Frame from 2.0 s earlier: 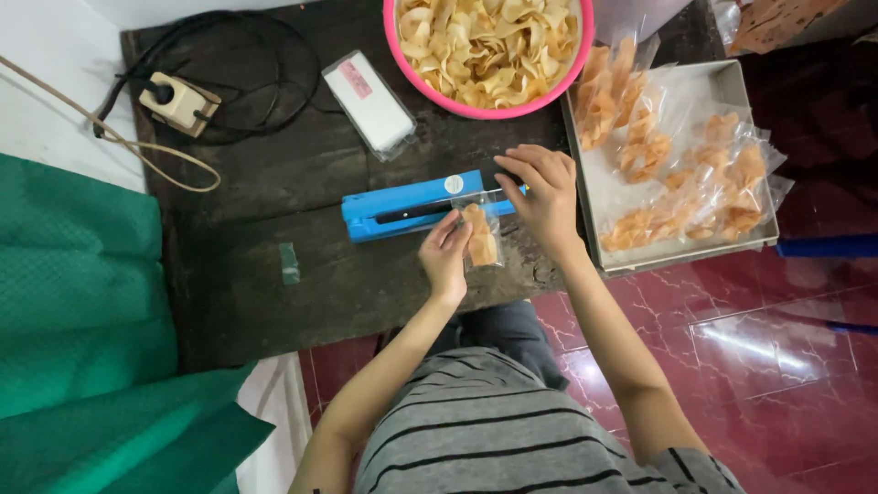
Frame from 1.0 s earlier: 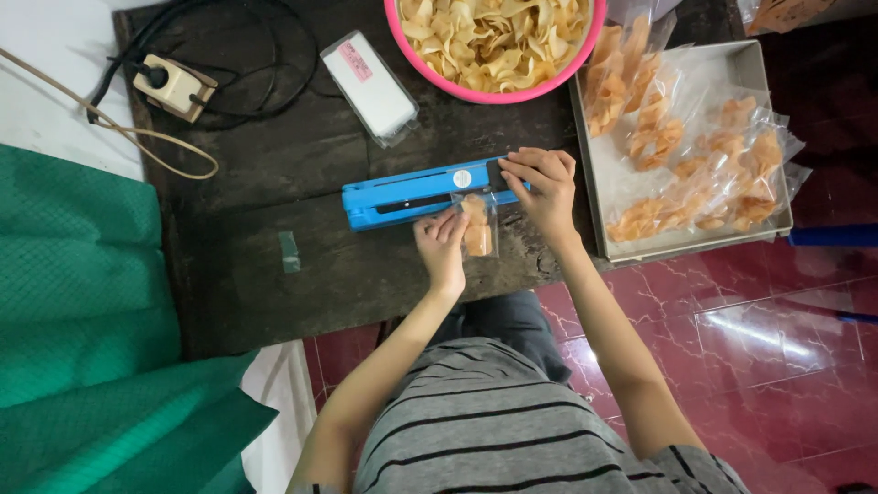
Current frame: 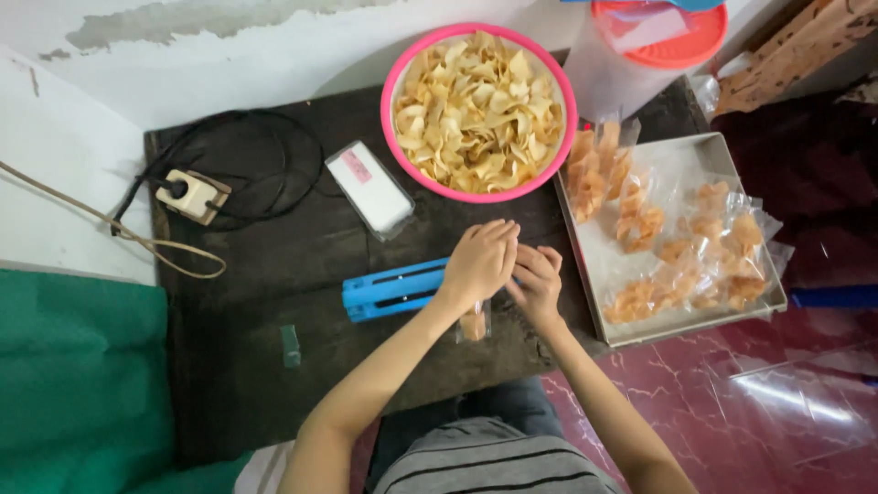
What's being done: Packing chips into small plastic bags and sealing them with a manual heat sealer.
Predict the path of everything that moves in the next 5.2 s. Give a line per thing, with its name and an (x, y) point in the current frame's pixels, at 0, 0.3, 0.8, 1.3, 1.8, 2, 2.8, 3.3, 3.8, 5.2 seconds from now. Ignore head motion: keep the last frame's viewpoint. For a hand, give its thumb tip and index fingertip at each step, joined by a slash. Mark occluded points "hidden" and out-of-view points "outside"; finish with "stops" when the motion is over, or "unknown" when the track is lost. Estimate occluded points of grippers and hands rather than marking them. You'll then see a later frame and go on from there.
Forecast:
small clear bag of chips: (473, 320) (473, 320) (473, 320) (473, 320) (473, 320) (473, 320) (473, 320) (473, 320) (473, 320) (482, 341)
left hand: (515, 244)/(519, 232) (516, 240)/(514, 228) (515, 238)/(514, 232) (514, 240)/(514, 233) (516, 238)/(511, 247) (518, 239)/(510, 253) (520, 240)/(511, 254) (519, 238)/(512, 253) (455, 283)/(478, 273) (495, 360)/(476, 335)
right hand: (495, 270)/(504, 269) (496, 267)/(503, 269) (497, 267)/(502, 267) (495, 266)/(501, 265) (494, 265)/(501, 265) (494, 263)/(500, 263) (498, 263)/(501, 261) (494, 265)/(502, 268) (504, 328)/(500, 326) (496, 332)/(491, 333)

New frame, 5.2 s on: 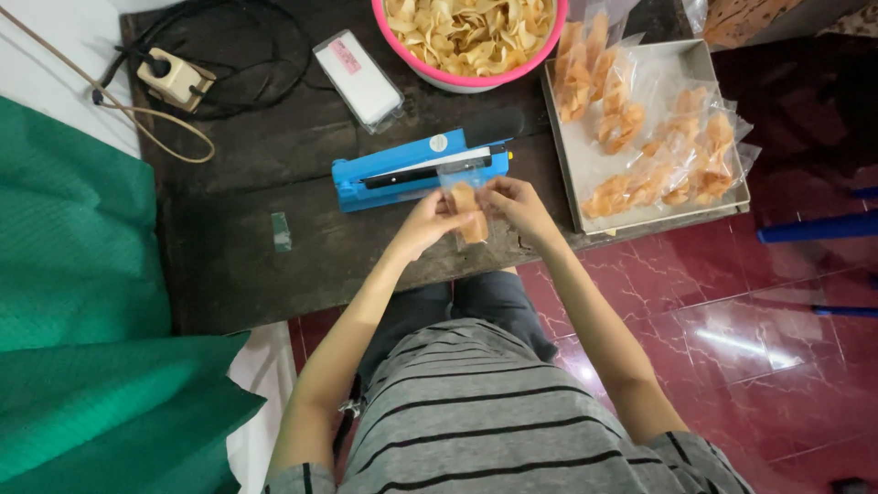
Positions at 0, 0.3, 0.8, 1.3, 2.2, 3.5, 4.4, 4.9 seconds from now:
small clear bag of chips: (468, 210) (497, 215) (634, 146) (628, 180) (610, 190) stops
small clear bag of chips: (619, 125) (619, 125) (619, 125) (619, 125) (627, 110) (454, 213) (467, 208) (462, 190)
left hand: (479, 214)/(463, 199) (503, 221)/(490, 201) (640, 148)/(638, 127) (641, 178)/(638, 150) (645, 106)/(642, 99) (449, 172)/(453, 167) (465, 178)/(466, 187) (468, 182)/(463, 194)
right hand: (482, 193)/(476, 196) (507, 200)/(509, 199) (666, 144)/(668, 140) (670, 165)/(674, 161) (648, 101)/(654, 83) (463, 175)/(464, 178) (475, 174)/(474, 181) (470, 170)/(470, 177)

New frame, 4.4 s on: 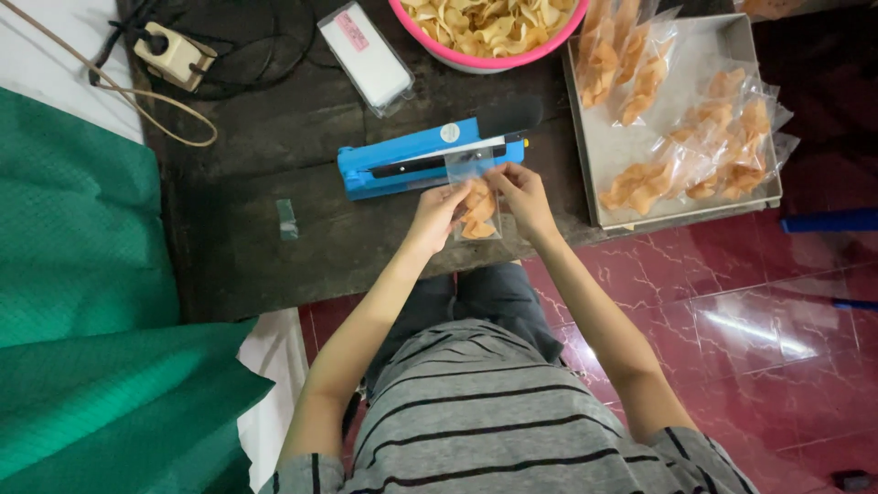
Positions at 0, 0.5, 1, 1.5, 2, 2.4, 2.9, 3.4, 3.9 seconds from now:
small clear bag of chips: (476, 206) (471, 185) (475, 184) (473, 178) (473, 178) (471, 164) stops
left hand: (475, 178)/(476, 186) (477, 185)/(472, 194) (434, 72)/(429, 94) (439, 83)/(431, 102) (443, 94)/(424, 80) (442, 98)/(429, 78) (452, 87)/(431, 71) (454, 88)/(432, 76) (453, 90)/(435, 81)
right hand: (486, 174)/(484, 181) (481, 168)/(480, 176) (483, 165)/(485, 169) (483, 161)/(485, 167) (481, 159)/(484, 168) (522, 132)/(523, 140) (468, 71)/(468, 67) (471, 83)/(479, 86) (474, 83)/(485, 90)

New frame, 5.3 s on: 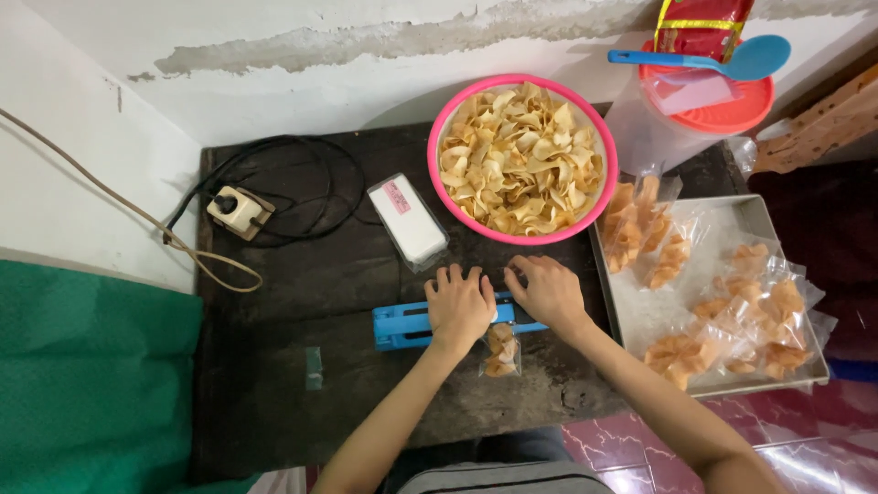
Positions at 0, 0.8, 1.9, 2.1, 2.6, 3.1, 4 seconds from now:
small clear bag of chips: (499, 350) (499, 350) (506, 341) (506, 343) (507, 350) (563, 361) (709, 365)
left hand: (485, 278)/(477, 272) (454, 284)/(460, 273) (511, 363)/(499, 348) (508, 367)/(503, 359) (508, 375)/(502, 380) (568, 386)/(552, 359) (678, 369)/(676, 352)
right hand: (504, 270)/(514, 273) (506, 308)/(501, 292) (516, 368)/(526, 358) (520, 368)/(524, 367) (519, 374)/(525, 376) (568, 376)/(570, 366) (758, 345)/(774, 337)

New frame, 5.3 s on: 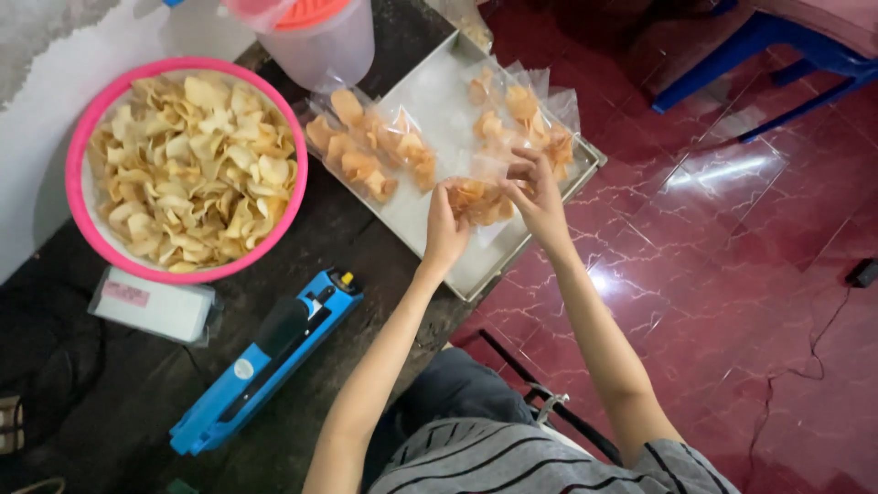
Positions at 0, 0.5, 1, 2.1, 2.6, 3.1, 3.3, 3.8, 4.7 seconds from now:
small clear bag of chips: (477, 200) (469, 183) hidden hidden hidden hidden hidden hidden hidden
small clear bag of chips: (414, 156) (414, 156) (414, 156) (404, 161) (413, 183) stops
left hand: (465, 217)/(462, 186) (453, 200)/(437, 151) (429, 189)/(402, 156) (407, 181)/(336, 188) (399, 237)/(379, 224) (413, 266)/(417, 264) (415, 269)/(417, 269) (428, 274)/(435, 273) (443, 286)/(445, 293)
right hand: (501, 182)/(516, 148) (576, 156)/(572, 136) (446, 134)/(439, 90) (391, 123)/(389, 95) (420, 173)/(413, 142) (442, 285)/(427, 257) (446, 298)/(433, 274) (463, 301)/(447, 282) (473, 313)/(451, 292)

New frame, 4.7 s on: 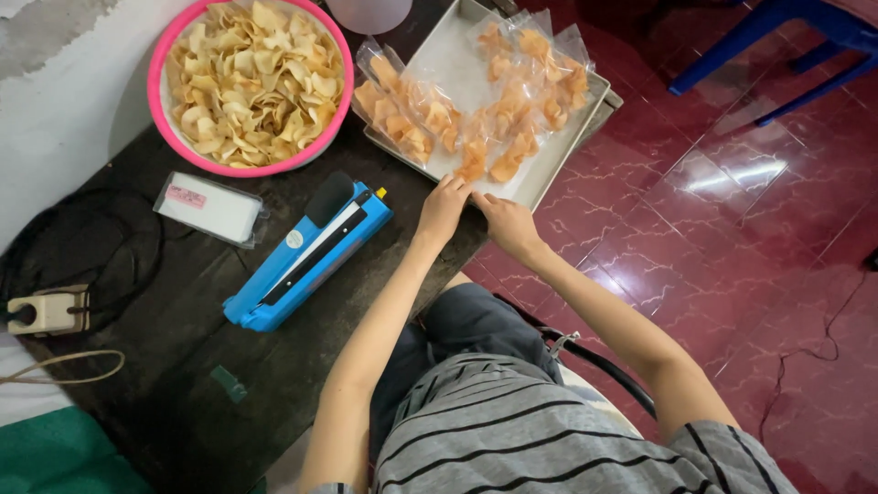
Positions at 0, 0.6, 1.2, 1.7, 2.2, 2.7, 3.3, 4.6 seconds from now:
small clear bag of chips: (440, 118) (440, 118) (440, 118) (440, 118) (440, 118) (440, 118) (440, 118) (482, 159)
rectangular metal tray: (487, 107) (483, 91) (499, 78) (498, 85) (496, 84) (495, 79) (490, 89) (476, 94)
left hand: (467, 192)/(469, 199) (480, 187)/(482, 188) (491, 175)/(495, 162) (505, 200)/(516, 180) (488, 197)/(508, 189) (457, 172)/(472, 161) (468, 169)/(486, 165) (466, 199)/(451, 165)
right hand: (494, 216)/(474, 196) (509, 203)/(488, 183) (526, 178)/(512, 162) (540, 172)/(517, 168) (550, 159)/(534, 152) (531, 162)/(519, 163) (545, 160)/(530, 164) (506, 154)/(516, 150)

